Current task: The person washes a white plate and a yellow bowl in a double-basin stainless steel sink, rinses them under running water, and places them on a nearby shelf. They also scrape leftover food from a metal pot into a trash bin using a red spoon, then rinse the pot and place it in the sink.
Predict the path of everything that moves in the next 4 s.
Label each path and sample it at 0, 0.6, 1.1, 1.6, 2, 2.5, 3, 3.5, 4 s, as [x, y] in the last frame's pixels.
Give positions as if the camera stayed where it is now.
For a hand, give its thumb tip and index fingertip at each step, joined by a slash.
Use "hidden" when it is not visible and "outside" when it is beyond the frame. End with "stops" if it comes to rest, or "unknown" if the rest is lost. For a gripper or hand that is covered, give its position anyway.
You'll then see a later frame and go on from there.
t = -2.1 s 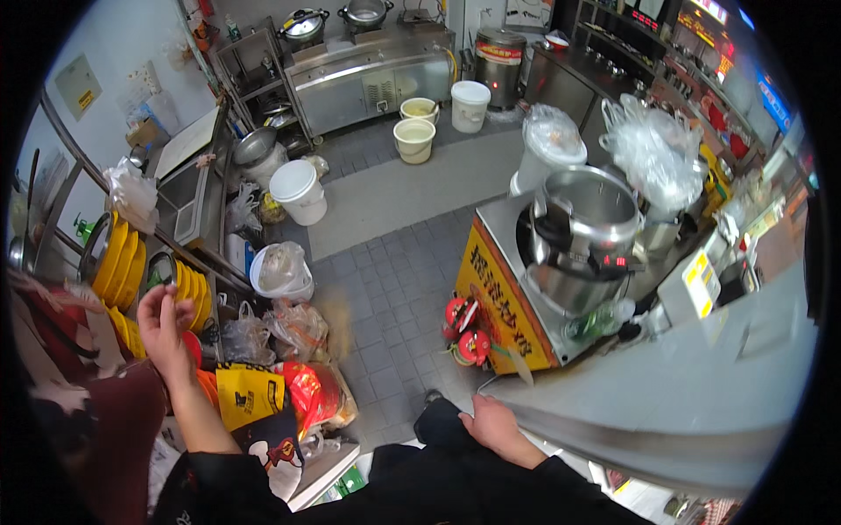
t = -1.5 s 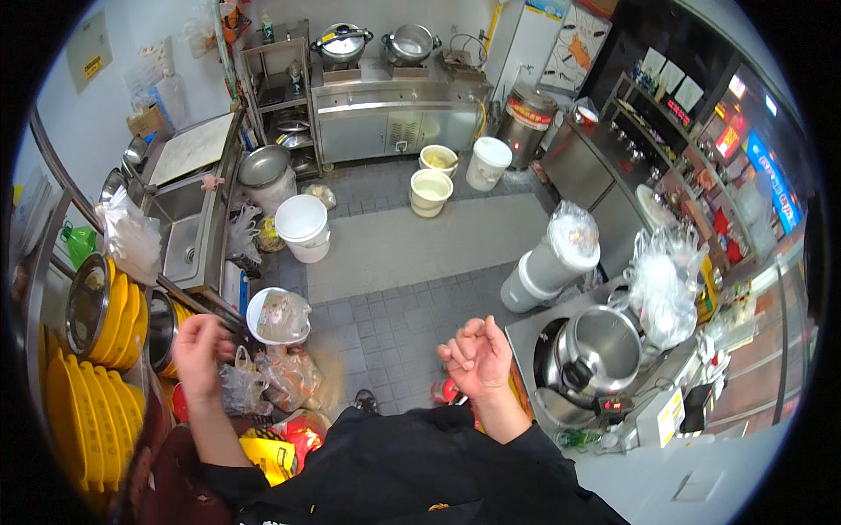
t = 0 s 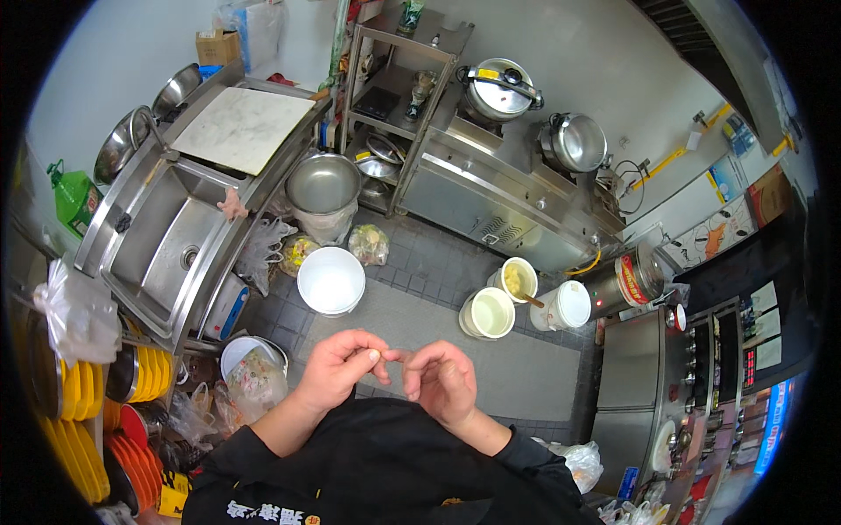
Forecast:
white lidded plastic bucket: [331, 282] [331, 282] [331, 282] [331, 282] [331, 289] [426, 260] [441, 251] stops
left hand: [375, 354]/[386, 351] [349, 246]/[353, 242] [327, 281]/[320, 291] [335, 363]/[305, 356] [334, 368]/[304, 358] [356, 347]/[320, 345] [338, 314]/[318, 318] [283, 225]/[285, 231] [285, 205]/[286, 204]
right hand: [450, 361]/[414, 367] [396, 223]/[373, 236] [372, 216]/[371, 225] [370, 301]/[380, 304] [360, 302]/[366, 304] [449, 289]/[450, 290] [432, 281]/[433, 287] [371, 198]/[375, 201] [368, 195]/[371, 194]

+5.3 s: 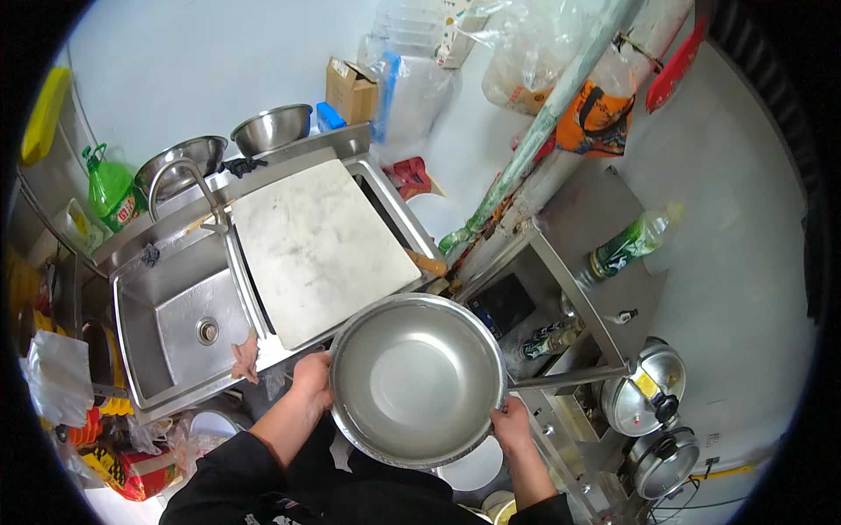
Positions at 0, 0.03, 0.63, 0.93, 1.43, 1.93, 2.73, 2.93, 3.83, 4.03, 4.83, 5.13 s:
large steel basin: [417, 381] [414, 376] [325, 268] [313, 244] [309, 230] stops
round white plastic lid: hidden hidden [379, 351] [379, 351] [379, 351] [379, 351] [377, 355] [379, 356] [416, 373] [350, 321] [168, 330] [169, 341]
left hand: [335, 359]/[344, 355] [330, 352]/[340, 350] [253, 251]/[264, 254] [245, 234]/[253, 238] [245, 226]/[242, 230] [234, 308]/[247, 318] [309, 470]/[300, 474] [310, 466]/[302, 470] [316, 449]/[311, 452] [306, 447]/[304, 449] [237, 471]/[239, 475] [184, 420]/[198, 424]
right hand: [491, 411]/[493, 411] [489, 405]/[490, 405] [400, 296]/[403, 295] [382, 258]/[386, 257] [377, 244]/[382, 243] [409, 353]/[406, 360] [399, 377]/[408, 381] [402, 377]/[411, 382] [446, 419]/[446, 404] [393, 389]/[394, 363] [196, 326]/[175, 318] [197, 331]/[175, 325]

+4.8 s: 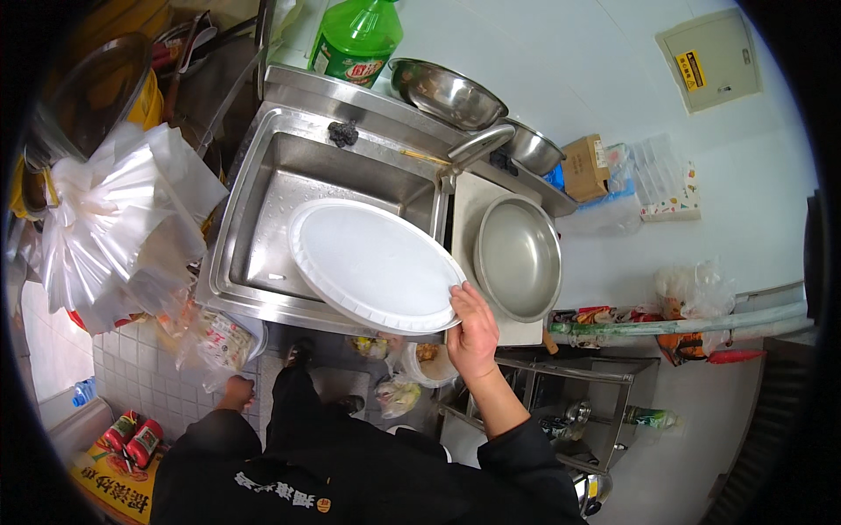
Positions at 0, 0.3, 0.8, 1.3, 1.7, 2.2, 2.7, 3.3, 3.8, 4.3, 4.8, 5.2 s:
round white plastic lid: [378, 266] [376, 281] [386, 300] [347, 276] [326, 250] [333, 241] [332, 237] [333, 254] [339, 250] [338, 250] [351, 251] [350, 254]
small pink cloth: [408, 325] [408, 325] [408, 325] [408, 325] [401, 321] [432, 221] [432, 195] [358, 185] [372, 194] [345, 180] [327, 181] [340, 180]
left hand: [252, 382]/[251, 386] [289, 344]/[300, 353] [303, 325]/[294, 300] [296, 314]/[308, 297] [307, 321]/[300, 287] [306, 284]/[303, 257] [301, 273]/[304, 250] [303, 288]/[306, 261] [306, 281]/[310, 255] [306, 275]/[311, 251] [316, 274]/[321, 249] [316, 268]/[321, 243]
right hand: [459, 314]/[456, 299] [462, 321]/[455, 307] [454, 334]/[451, 326] [443, 318]/[456, 293] [393, 346]/[401, 320] [434, 228]/[443, 217] [439, 198]/[440, 191] [366, 190]/[363, 191] [373, 197]/[370, 197] [349, 184]/[344, 184] [318, 187]/[314, 190] [346, 186]/[338, 186]

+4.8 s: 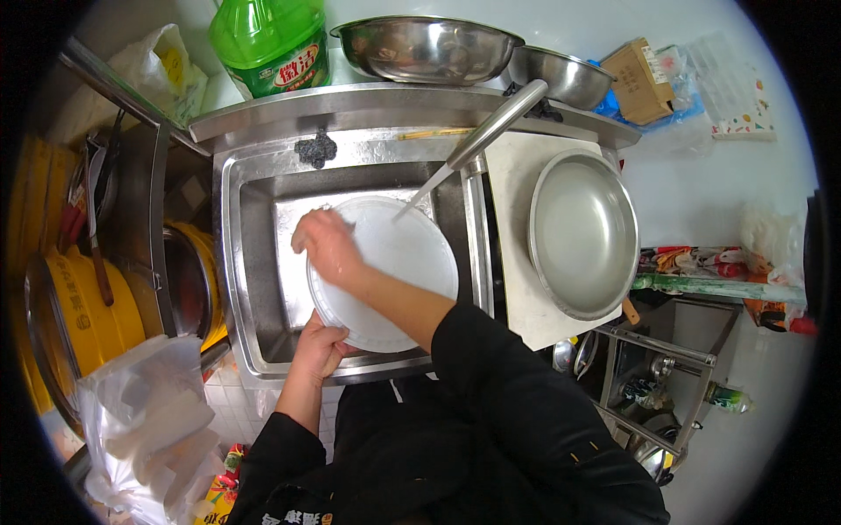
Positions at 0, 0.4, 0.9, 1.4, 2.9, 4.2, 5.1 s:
round white plastic lid: [382, 273] [380, 282] [358, 266] [337, 267] [372, 280] [353, 270] [328, 268]
small pink cloth: [315, 226] [332, 213] [322, 289] [392, 236] [336, 212] [417, 213] [436, 248]
left hand: [344, 335]/[342, 299] [340, 335]/[339, 295] [321, 314]/[319, 286] [318, 330]/[308, 294] [340, 342]/[336, 304] [322, 338]/[322, 307] [308, 339]/[298, 305]
right hand: [308, 237]/[305, 243] [342, 218]/[334, 221] [324, 314]/[314, 307] [402, 243]/[392, 241] [348, 221]/[333, 222] [423, 210]/[419, 206] [438, 227]/[432, 232]

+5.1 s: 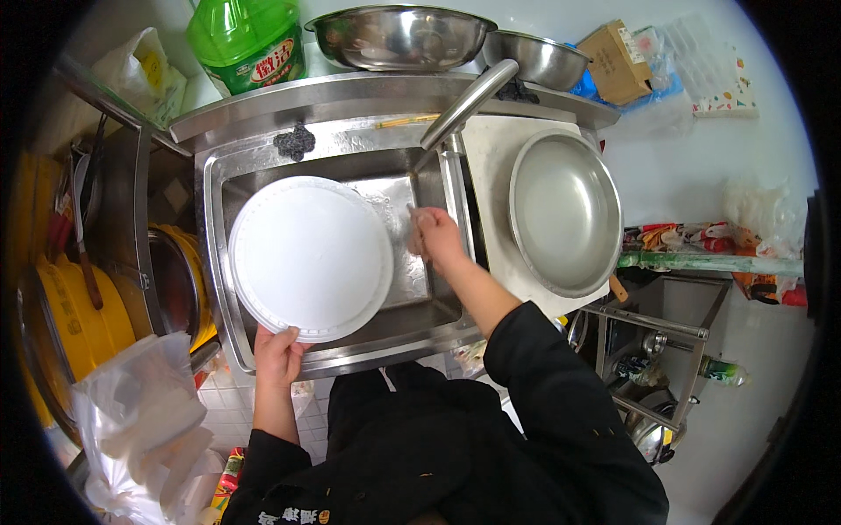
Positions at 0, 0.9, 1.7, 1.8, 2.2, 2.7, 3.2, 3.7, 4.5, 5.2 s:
round white plastic lid: [311, 259] [270, 264] [280, 278] [284, 281] [285, 291] [322, 302] [402, 341] [563, 443] [514, 447] [295, 404]
small pink cloth: [418, 234] [383, 293] [410, 258] [405, 245] [387, 217] [474, 296] [521, 304] stops
left hand: [295, 331]/[284, 298] [296, 354]/[276, 328] [272, 350]/[252, 322] [273, 351]/[254, 323] [281, 355]/[263, 331] [275, 349]/[273, 328] [321, 385]/[324, 358] [485, 449]/[480, 421] [427, 462]/[419, 430] [282, 467]/[291, 461]
right hand: [419, 212]/[413, 217] [375, 292]/[375, 291] [398, 265]/[396, 253] [389, 248]/[390, 243] [372, 214]/[386, 229] [465, 302]/[482, 281] [495, 355]/[503, 328] [536, 425]/[553, 411] [507, 408]/[497, 401] [360, 368]/[355, 361]

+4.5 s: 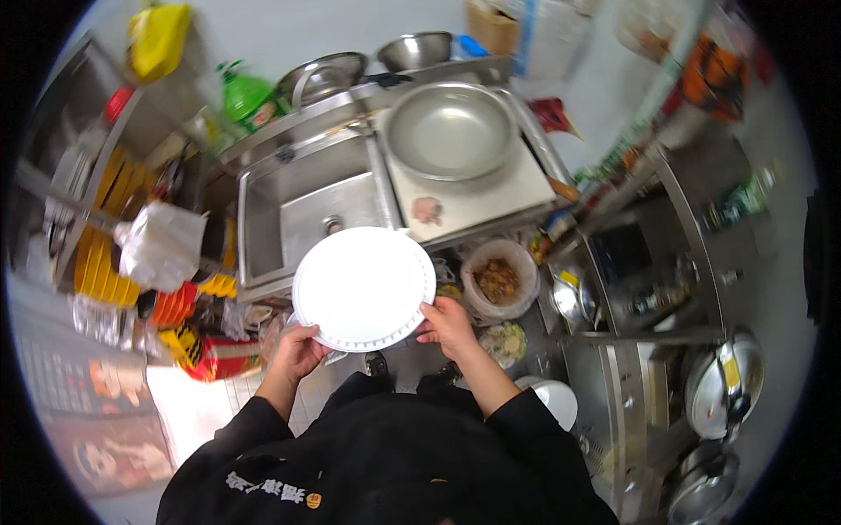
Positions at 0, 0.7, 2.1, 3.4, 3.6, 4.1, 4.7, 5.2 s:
round white plastic lid: [364, 289] [252, 280] [215, 310] hidden hidden hidden hidden hidden
phone with yellow end: hidden hidden hidden [166, 491] [166, 491] [168, 490] [170, 488] [147, 446]
printed door curtain: [92, 413] [92, 413] [92, 413] [62, 398] [67, 402] [96, 405] [104, 419] [92, 431]
left hand: [316, 326]/[326, 308] [264, 403]/[275, 403] [261, 486]/[263, 484] [153, 444]/[157, 447] [162, 462]/[166, 469] [173, 488]/[173, 497] [172, 484]/[174, 493] [152, 443]/[155, 450]
right hand: [422, 306]/[419, 305] [318, 288]/[318, 286] [225, 358]/[223, 353] [103, 380]/[102, 376] [101, 381]/[100, 376] [105, 378]/[103, 374] [112, 387]/[112, 385] [109, 395]/[111, 394]

